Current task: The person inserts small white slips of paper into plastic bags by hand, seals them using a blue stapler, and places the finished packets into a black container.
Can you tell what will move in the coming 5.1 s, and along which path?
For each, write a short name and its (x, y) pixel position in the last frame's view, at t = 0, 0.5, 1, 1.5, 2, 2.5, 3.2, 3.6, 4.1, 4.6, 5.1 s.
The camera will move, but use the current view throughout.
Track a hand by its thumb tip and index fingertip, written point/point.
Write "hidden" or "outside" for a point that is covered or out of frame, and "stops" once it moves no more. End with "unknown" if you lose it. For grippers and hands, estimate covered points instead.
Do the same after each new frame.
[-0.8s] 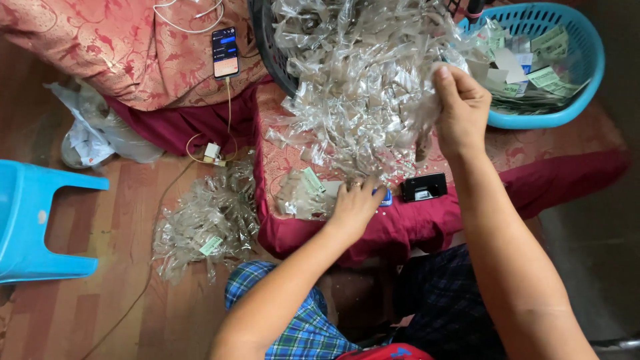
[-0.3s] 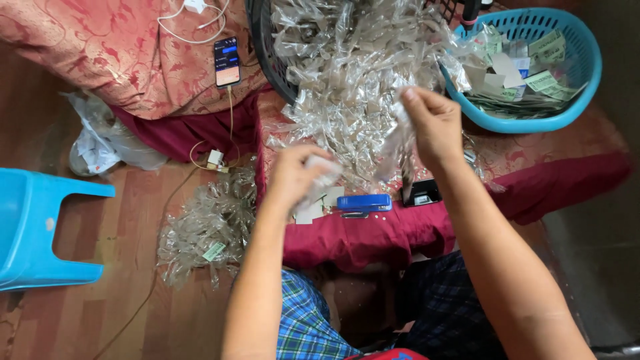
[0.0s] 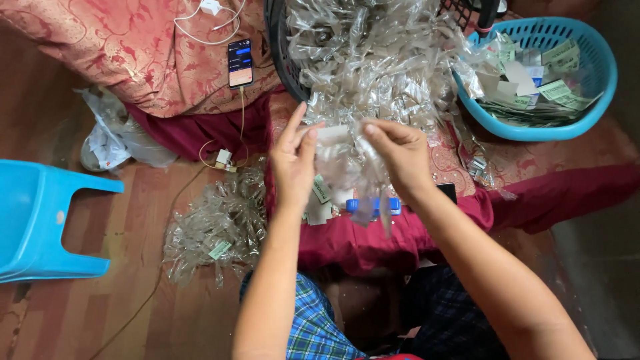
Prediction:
clear plastic bag bunch: (358, 175) (364, 175) (361, 179) (360, 173) (323, 148) (393, 178) (405, 181) (406, 186) (365, 170) (309, 168) (329, 157)
white paper slip: (332, 134) (355, 126) (361, 133) (357, 126) (317, 113) (398, 141) hidden hidden (352, 122) (317, 136) (335, 129)
blue stapler: (373, 206) (373, 206) (373, 206) (373, 206) (381, 199) (438, 102) (426, 118) (420, 122) (441, 117) (378, 208) (377, 202)
black hole punch: (444, 194) (444, 194) (444, 194) (444, 194) (444, 194) (444, 194) (444, 194) (444, 194) (444, 194) (444, 194) (409, 187)
left hand: (316, 133)/(306, 104) (342, 144)/(349, 126) (344, 152)/(348, 116) (351, 142)/(349, 155) (310, 131)/(307, 147) (393, 153)/(388, 161) (401, 161)/(399, 170) (402, 163)/(400, 170) (354, 139)/(351, 136) (304, 138)/(312, 143) (322, 132)/(324, 148)
right hand: (359, 126)/(361, 116) (354, 138)/(394, 90) (344, 148)/(358, 129) (356, 136)/(359, 126) (373, 200)/(373, 186) (439, 82)/(432, 61) (460, 83)/(422, 114) (459, 88)/(417, 119) (413, 124)/(429, 113) (360, 207)/(358, 187) (429, 190)/(429, 175)

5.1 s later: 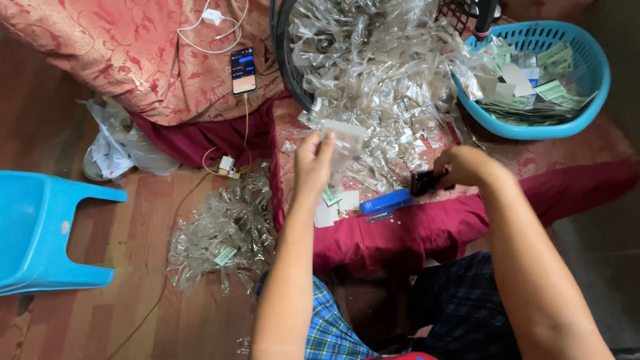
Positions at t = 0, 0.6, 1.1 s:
clear plastic bag bunch: (340, 158) (364, 177) (364, 180)
white paper slip: (345, 131) (357, 139) (362, 141)
black hole punch: (428, 181) (350, 174) (334, 196)
left hand: (333, 134)/(335, 149) (357, 140)/(358, 152) (364, 143)/(365, 155)
right hand: (435, 190)/(433, 175) (390, 148)/(398, 123) (396, 162)/(394, 134)

